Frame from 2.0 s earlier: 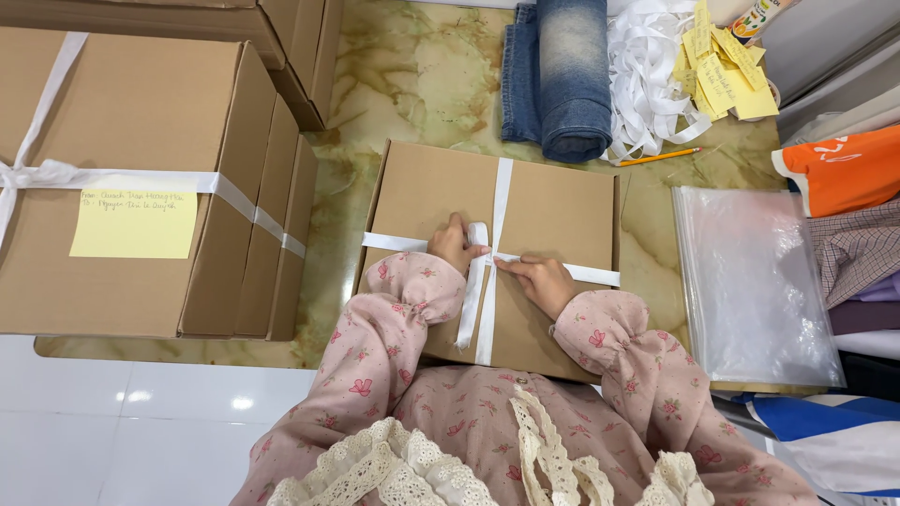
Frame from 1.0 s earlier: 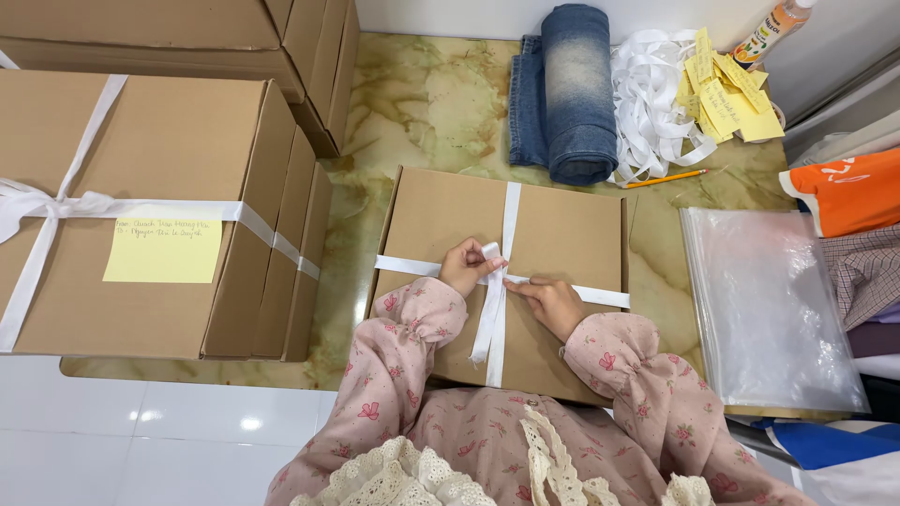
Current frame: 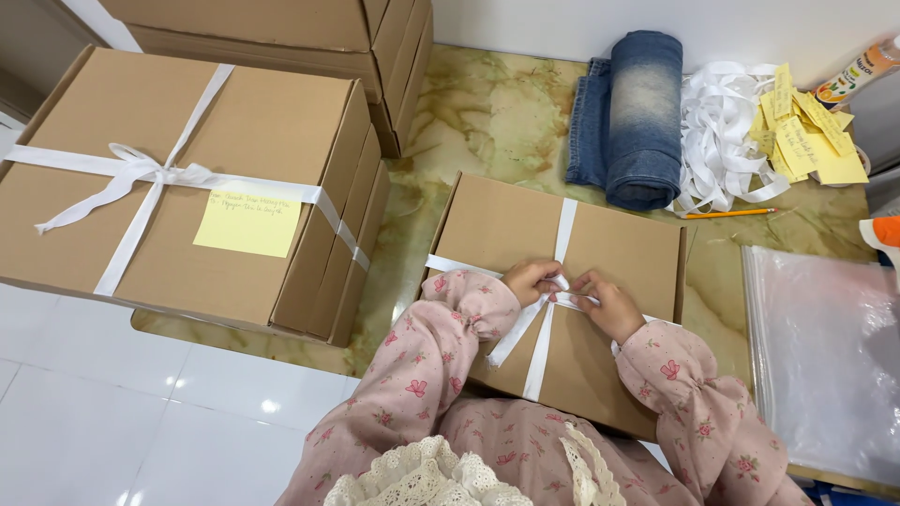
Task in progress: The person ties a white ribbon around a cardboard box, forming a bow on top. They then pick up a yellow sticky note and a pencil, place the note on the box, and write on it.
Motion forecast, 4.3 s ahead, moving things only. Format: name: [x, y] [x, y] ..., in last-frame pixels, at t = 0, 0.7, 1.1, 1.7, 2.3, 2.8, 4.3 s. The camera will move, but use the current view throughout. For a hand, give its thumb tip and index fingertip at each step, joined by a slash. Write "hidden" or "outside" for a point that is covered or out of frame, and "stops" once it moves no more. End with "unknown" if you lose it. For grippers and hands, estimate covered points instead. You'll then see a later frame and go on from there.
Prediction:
left hand: [558, 285]/[560, 282] [557, 283]/[563, 279] [557, 284]/[560, 276] [555, 283]/[555, 277] [547, 276]/[546, 270] [546, 279]/[552, 279] [553, 278]/[546, 266]
right hand: [576, 301]/[573, 289] [576, 299]/[584, 303] [598, 268]/[593, 275] [594, 267]/[589, 264] [571, 266]/[565, 266] [567, 269]/[561, 269] [564, 270]/[575, 268]

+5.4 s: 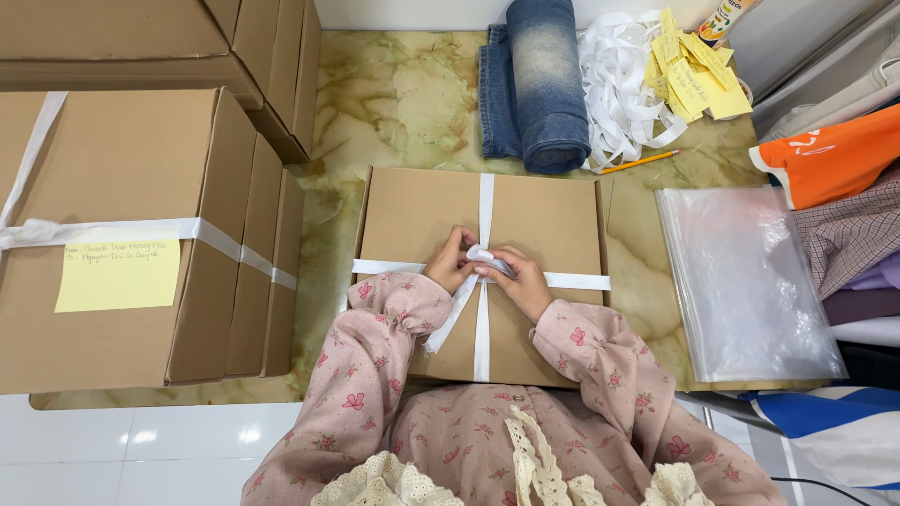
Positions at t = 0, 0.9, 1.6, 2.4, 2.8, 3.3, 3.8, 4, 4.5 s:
left hand: [484, 265]/[474, 242] [485, 269]/[481, 241] [482, 274]/[483, 268] [485, 266]/[481, 264] [484, 256]/[481, 260] [482, 256]/[474, 262] [452, 256]/[444, 263] [444, 259]/[436, 266] [461, 258]/[448, 263]
right hand: [480, 270]/[478, 253] [486, 252]/[482, 241] [499, 276]/[495, 278] [498, 267]/[494, 268] [492, 269]/[490, 269] [494, 274]/[492, 273] [530, 270]/[528, 271] [534, 266]/[532, 270] [529, 261]/[520, 243]

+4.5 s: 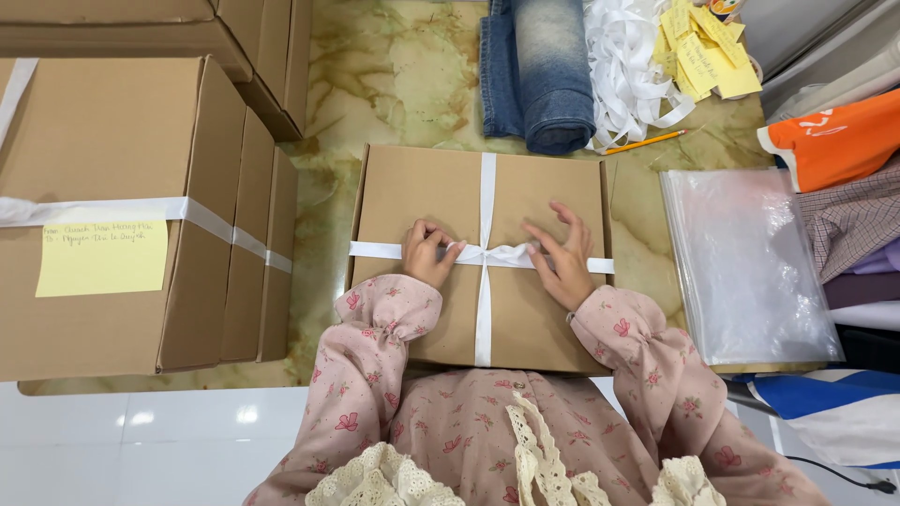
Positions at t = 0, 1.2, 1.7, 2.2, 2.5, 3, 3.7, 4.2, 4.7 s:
left hand: [461, 243]/[447, 248] [495, 255]/[485, 243] [498, 254]/[487, 249] [496, 263]/[488, 243] [503, 251]/[500, 246] [495, 292]/[500, 290] [487, 275]/[485, 267] [491, 266]/[482, 269] [488, 268]/[492, 260]
right hand: [532, 247]/[523, 228] [500, 293]/[518, 249] [520, 256]/[525, 248] [530, 244]/[533, 237] [532, 248]/[534, 242] [531, 247]/[532, 240] [515, 282]/[526, 279] [504, 300]/[507, 291] [529, 275]/[531, 262]

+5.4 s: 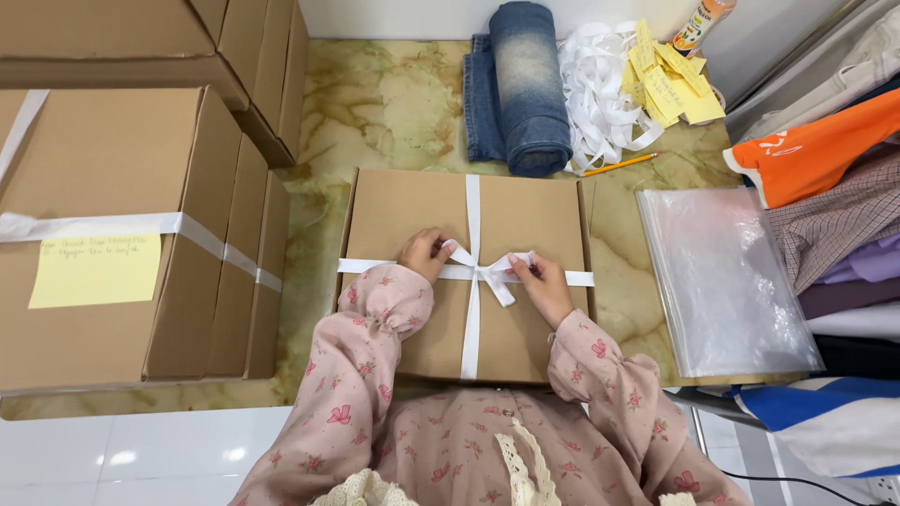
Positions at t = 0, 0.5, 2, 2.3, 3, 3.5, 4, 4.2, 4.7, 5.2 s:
left hand: [456, 246]/[452, 242] [490, 282]/[484, 264] [455, 252]/[452, 243] [445, 276]/[445, 273] [481, 279]/[481, 264] [481, 282]/[479, 284] [481, 281]/[476, 284] [477, 278]/[475, 280] [476, 281]/[474, 279] [482, 279]/[479, 267]
right hand: [509, 256]/[506, 270] [505, 251]/[505, 257] [499, 293]/[510, 287] [510, 278]/[518, 267] [508, 275]/[513, 273] [507, 279]/[511, 275] [493, 295]/[508, 280] [489, 286]/[515, 261] [481, 281]/[480, 275] [489, 275]/[494, 276]

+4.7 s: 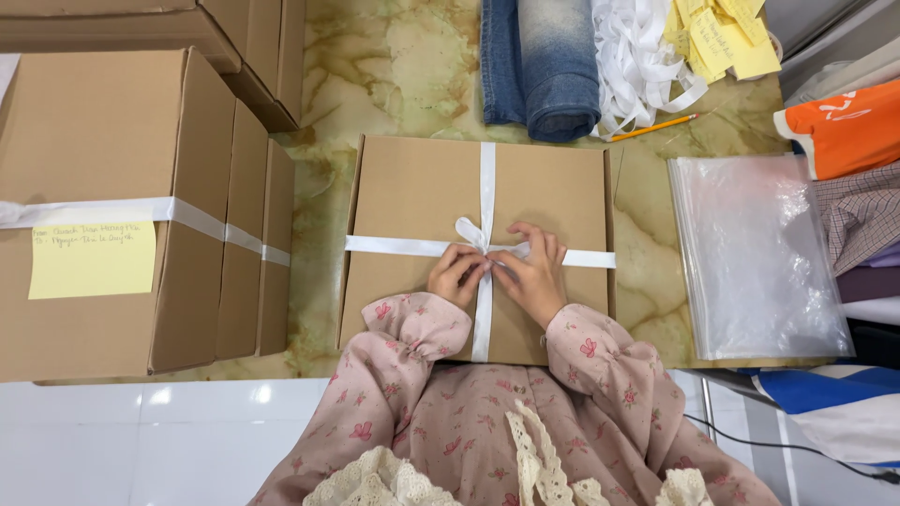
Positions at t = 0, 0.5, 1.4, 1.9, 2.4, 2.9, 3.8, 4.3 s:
left hand: [488, 266]/[486, 264] [495, 262]/[492, 250] [488, 248]/[485, 236] [487, 242]/[480, 235] [484, 246]/[481, 239] [458, 239]/[446, 248] [461, 246]/[455, 246] [451, 221]/[452, 217]
right hand: [494, 267]/[493, 261] [503, 261]/[509, 263] [557, 266]/[561, 267] [503, 286]/[515, 282] [525, 267]/[529, 260] [532, 260]/[527, 255] [529, 270]/[532, 264] [643, 272]/[632, 270]

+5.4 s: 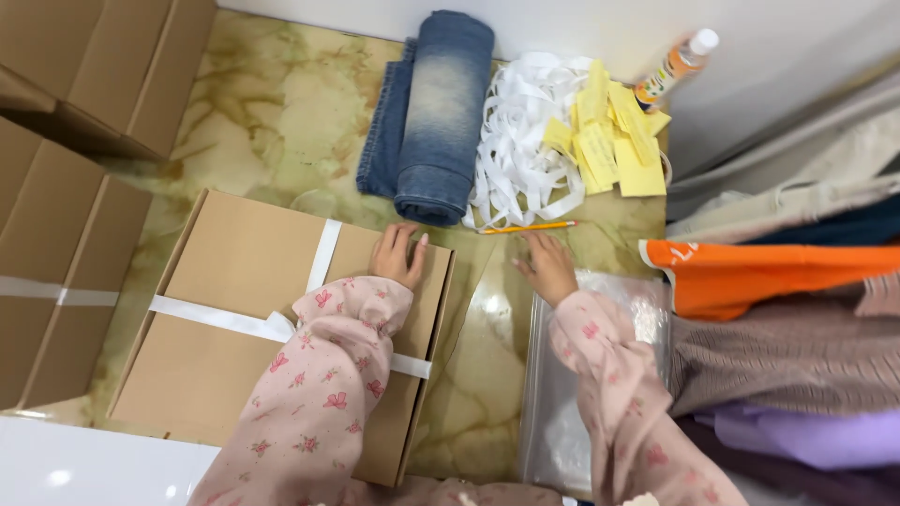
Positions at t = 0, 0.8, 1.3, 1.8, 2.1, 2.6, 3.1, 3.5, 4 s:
yellow pencil: [529, 228] [595, 248] [620, 235] [650, 173] [636, 156] [616, 229] [589, 286] [575, 295] [612, 310]
yellow sticky note with handwriting: [596, 157] [596, 157] [596, 157] [596, 157] [596, 173] [584, 208] [515, 297] [545, 305] [548, 311]
left hand: [426, 240]/[418, 229] [429, 217]/[413, 232] [440, 214]/[426, 229] [484, 211]/[474, 222] [484, 209]/[475, 220] [492, 218]/[484, 233] [497, 298]/[500, 292] [521, 326]/[525, 316] [519, 306]/[520, 302]
right hand: [516, 264]/[520, 236] [609, 231]/[604, 222] [616, 220]/[606, 240] [619, 193]/[640, 198] [610, 178]/[628, 186] [596, 225]/[613, 239] [543, 310]/[576, 333] [529, 329]/[564, 340] [577, 320]/[601, 335]

